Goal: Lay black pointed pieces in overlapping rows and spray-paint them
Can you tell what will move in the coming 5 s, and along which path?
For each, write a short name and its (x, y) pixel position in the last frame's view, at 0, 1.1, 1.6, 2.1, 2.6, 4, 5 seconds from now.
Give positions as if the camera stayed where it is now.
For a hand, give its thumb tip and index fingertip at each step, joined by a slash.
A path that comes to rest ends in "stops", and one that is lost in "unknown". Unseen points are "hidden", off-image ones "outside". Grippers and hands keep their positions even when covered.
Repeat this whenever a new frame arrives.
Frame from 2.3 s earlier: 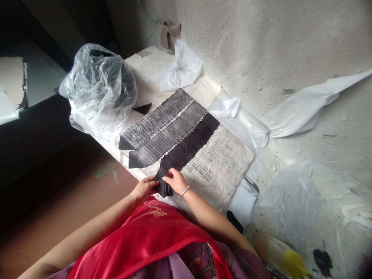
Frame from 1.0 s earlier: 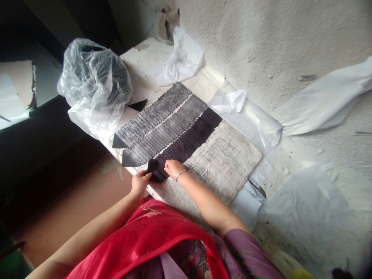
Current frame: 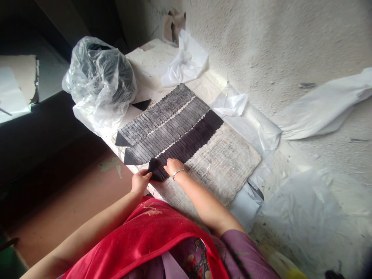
stack of black pointed pieces: (157, 170) (155, 172) (155, 172) (153, 173) (153, 173) (151, 175) (148, 175)
left hand: (152, 173)/(151, 171) (149, 175)/(149, 172) (149, 175)/(148, 172) (148, 175)/(147, 173) (148, 175)/(148, 174) (145, 178)/(144, 177) (143, 178)/(142, 177)
right hand: (165, 167)/(168, 165) (165, 166)/(166, 166) (164, 166)/(165, 166) (161, 167)/(160, 169) (160, 168)/(159, 169) (159, 168)/(159, 168) (155, 170)/(159, 167)

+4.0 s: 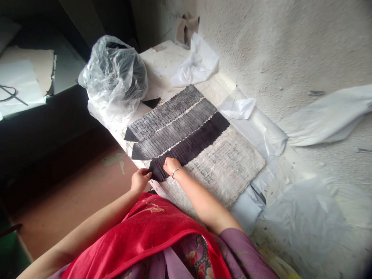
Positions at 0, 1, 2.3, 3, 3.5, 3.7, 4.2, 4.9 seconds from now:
stack of black pointed pieces: (157, 170) (154, 171) (154, 171) (152, 172) (139, 174) (133, 173) (162, 173) (200, 194)
left hand: (151, 173)/(150, 172) (150, 173)/(148, 172) (150, 173)/(149, 172) (148, 174)/(146, 173) (134, 176)/(133, 174) (129, 177)/(127, 175) (156, 174)/(155, 171) (199, 195)/(197, 192)
right hand: (166, 165)/(165, 165) (161, 166)/(165, 163) (160, 169)/(166, 162) (160, 168)/(166, 162) (159, 169)/(165, 163) (159, 169)/(165, 163) (163, 176)/(169, 182) (204, 197)/(204, 201)

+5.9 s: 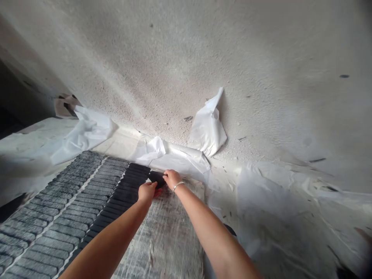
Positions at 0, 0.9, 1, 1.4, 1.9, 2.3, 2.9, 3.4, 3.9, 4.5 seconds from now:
right hand: (163, 177)/(163, 175) (164, 174)/(165, 169) (164, 174)/(164, 171) (164, 175)/(164, 173) (164, 175)/(166, 172) (165, 173)/(167, 177) (164, 174)/(166, 177) (164, 174)/(166, 177) (169, 173)/(170, 173) (168, 178)/(169, 180)

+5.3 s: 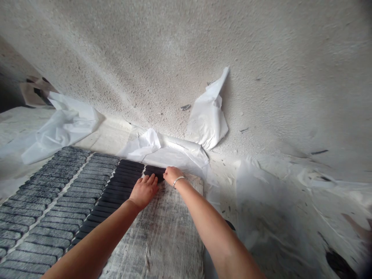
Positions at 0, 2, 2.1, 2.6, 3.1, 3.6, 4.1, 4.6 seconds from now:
stack of black pointed pieces: hidden outside outside outside outside outside (153, 240) (154, 187)
left hand: (157, 187)/(158, 179) outside outside outside outside outside (151, 247)/(152, 238) (150, 190)/(150, 187)
right hand: (165, 174)/(166, 174) outside outside outside outside outside (165, 237)/(161, 231) (164, 183)/(165, 186)

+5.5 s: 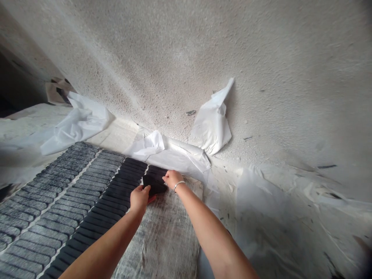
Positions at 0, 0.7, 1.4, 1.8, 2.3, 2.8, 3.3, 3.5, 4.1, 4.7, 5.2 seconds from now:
stack of black pointed pieces: (153, 184) (153, 185) (150, 195) (153, 196) (151, 195) (150, 201) (150, 201) (151, 199) (151, 196) (150, 197) (155, 196)
left hand: (152, 185)/(151, 186) (150, 187)/(148, 187) (147, 194)/(147, 195) (150, 191)/(152, 190) (150, 191)/(154, 189) (154, 198)/(160, 192) (154, 198)/(161, 192) (154, 197)/(160, 193) (150, 192)/(156, 189) stops
right hand: (163, 178)/(165, 180) (164, 178)/(165, 178) (158, 179)/(153, 176) (158, 180)/(154, 176) (163, 178)/(158, 173) (149, 175)/(148, 172) (147, 174)/(148, 168) (162, 162)/(161, 160) (164, 180)/(163, 178) (166, 179)/(166, 178) (162, 183)/(161, 190)

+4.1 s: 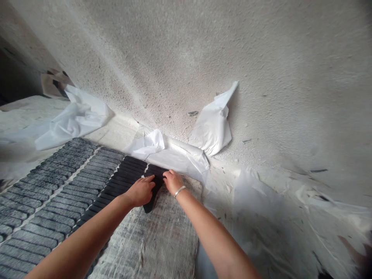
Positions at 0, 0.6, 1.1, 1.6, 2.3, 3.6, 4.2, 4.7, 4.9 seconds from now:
stack of black pointed pieces: (151, 195) (150, 196) (156, 195) (154, 194) (153, 193) (154, 196) (153, 194) (155, 204) (156, 204)
left hand: (150, 191)/(156, 188) (150, 192)/(154, 188) (153, 192)/(156, 190) (153, 199)/(154, 192) (152, 195)/(152, 190) (151, 199)/(152, 194) (151, 193)/(150, 190) (148, 202)/(155, 197) (149, 202)/(156, 196)
right hand: (165, 179)/(163, 177) (166, 179)/(166, 177) (164, 182)/(162, 189) (157, 194)/(162, 191) (157, 189)/(160, 189) (162, 186)/(159, 186) (159, 183)/(159, 186) (158, 180)/(158, 183) (157, 180)/(158, 182)

